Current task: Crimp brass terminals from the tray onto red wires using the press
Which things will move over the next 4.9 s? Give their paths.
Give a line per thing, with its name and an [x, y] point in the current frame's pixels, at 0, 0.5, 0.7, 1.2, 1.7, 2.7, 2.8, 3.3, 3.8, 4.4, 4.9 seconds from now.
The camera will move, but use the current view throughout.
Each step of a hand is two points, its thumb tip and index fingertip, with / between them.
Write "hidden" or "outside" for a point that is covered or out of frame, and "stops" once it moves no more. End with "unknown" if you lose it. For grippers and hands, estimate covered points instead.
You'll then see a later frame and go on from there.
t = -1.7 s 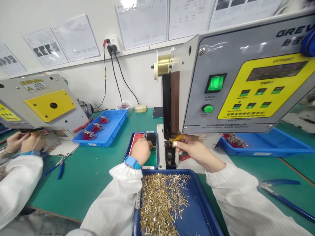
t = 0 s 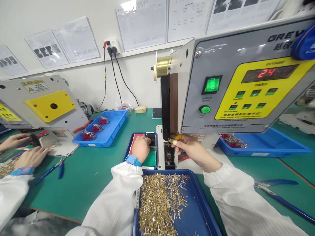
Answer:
left hand: [148, 142]/[150, 143] [148, 140]/[149, 144] [151, 139]/[154, 141] [158, 141]/[163, 142] [157, 142]/[163, 142] [140, 127]/[144, 128] [135, 122]/[138, 123] [149, 135]/[153, 135] [151, 138]/[155, 137] [157, 134]/[156, 135] [158, 139]/[161, 139]

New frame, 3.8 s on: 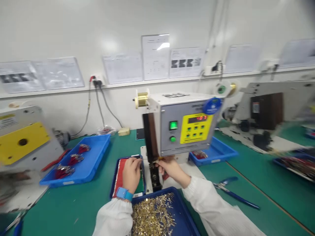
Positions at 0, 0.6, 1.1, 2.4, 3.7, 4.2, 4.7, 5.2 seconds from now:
left hand: [139, 162]/[142, 161] [143, 158]/[142, 159] [145, 164]/[147, 163] stops
right hand: [155, 160]/[157, 166] [158, 161]/[159, 162] [157, 160]/[158, 164] [156, 160]/[158, 164] [156, 161]/[159, 166] [156, 162]/[160, 166] [161, 159]/[162, 164] [175, 163]/[171, 162]

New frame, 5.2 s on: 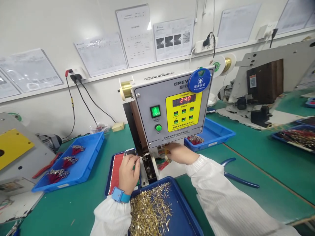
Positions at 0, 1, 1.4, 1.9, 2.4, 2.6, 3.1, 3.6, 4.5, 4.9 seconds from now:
small brass terminal: hidden hidden hidden hidden hidden hidden hidden hidden [148, 166] [145, 160]
left hand: [138, 159]/[140, 158] [139, 159]/[141, 159] [138, 160]/[141, 159] [129, 158]/[130, 155] [117, 164]/[119, 164] [116, 165]/[118, 164] [114, 164]/[118, 165] [127, 163]/[131, 164] [131, 168]/[134, 170] [130, 168]/[133, 169]
right hand: [169, 153]/[166, 152] [168, 155]/[165, 154] [162, 178]/[163, 176] [156, 203]/[157, 197] [154, 204]/[156, 197] [153, 199]/[156, 195] [155, 198]/[154, 199] [153, 195]/[153, 198] [149, 167]/[150, 164] [146, 159]/[151, 161]

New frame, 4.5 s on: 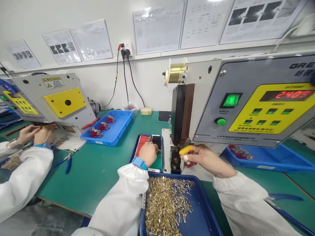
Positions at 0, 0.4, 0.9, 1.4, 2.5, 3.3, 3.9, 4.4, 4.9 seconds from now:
small brass terminal: [179, 154] [177, 148] [178, 145] stops
left hand: [155, 150]/[157, 153] [154, 149]/[157, 152] [155, 146]/[157, 147] [154, 142]/[156, 145] [161, 142]/[163, 144] [167, 144]/[171, 144] stops
right hand: [182, 156]/[180, 154] [179, 147]/[181, 151] [180, 146]/[181, 150] stops

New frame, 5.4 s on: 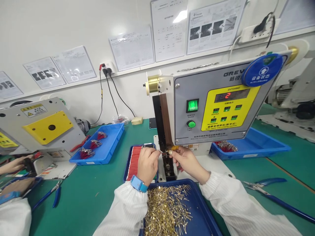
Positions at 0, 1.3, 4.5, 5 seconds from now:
right hand: [170, 150]/[171, 155] [169, 151]/[172, 155] [176, 199]/[176, 192] [176, 195]/[178, 190]

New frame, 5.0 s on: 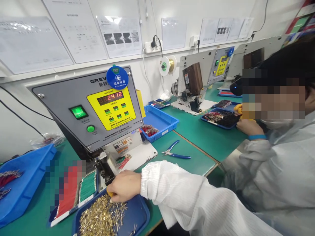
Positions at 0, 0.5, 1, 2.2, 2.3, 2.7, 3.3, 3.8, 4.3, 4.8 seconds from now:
right hand: [109, 202]/[113, 195] [109, 198]/[111, 197] [109, 198]/[112, 199] [96, 167]/[102, 169] [95, 166]/[102, 167] [95, 165]/[102, 164] [96, 163]/[102, 165] [99, 173]/[103, 172] [113, 203]/[110, 207] [111, 205]/[109, 208]

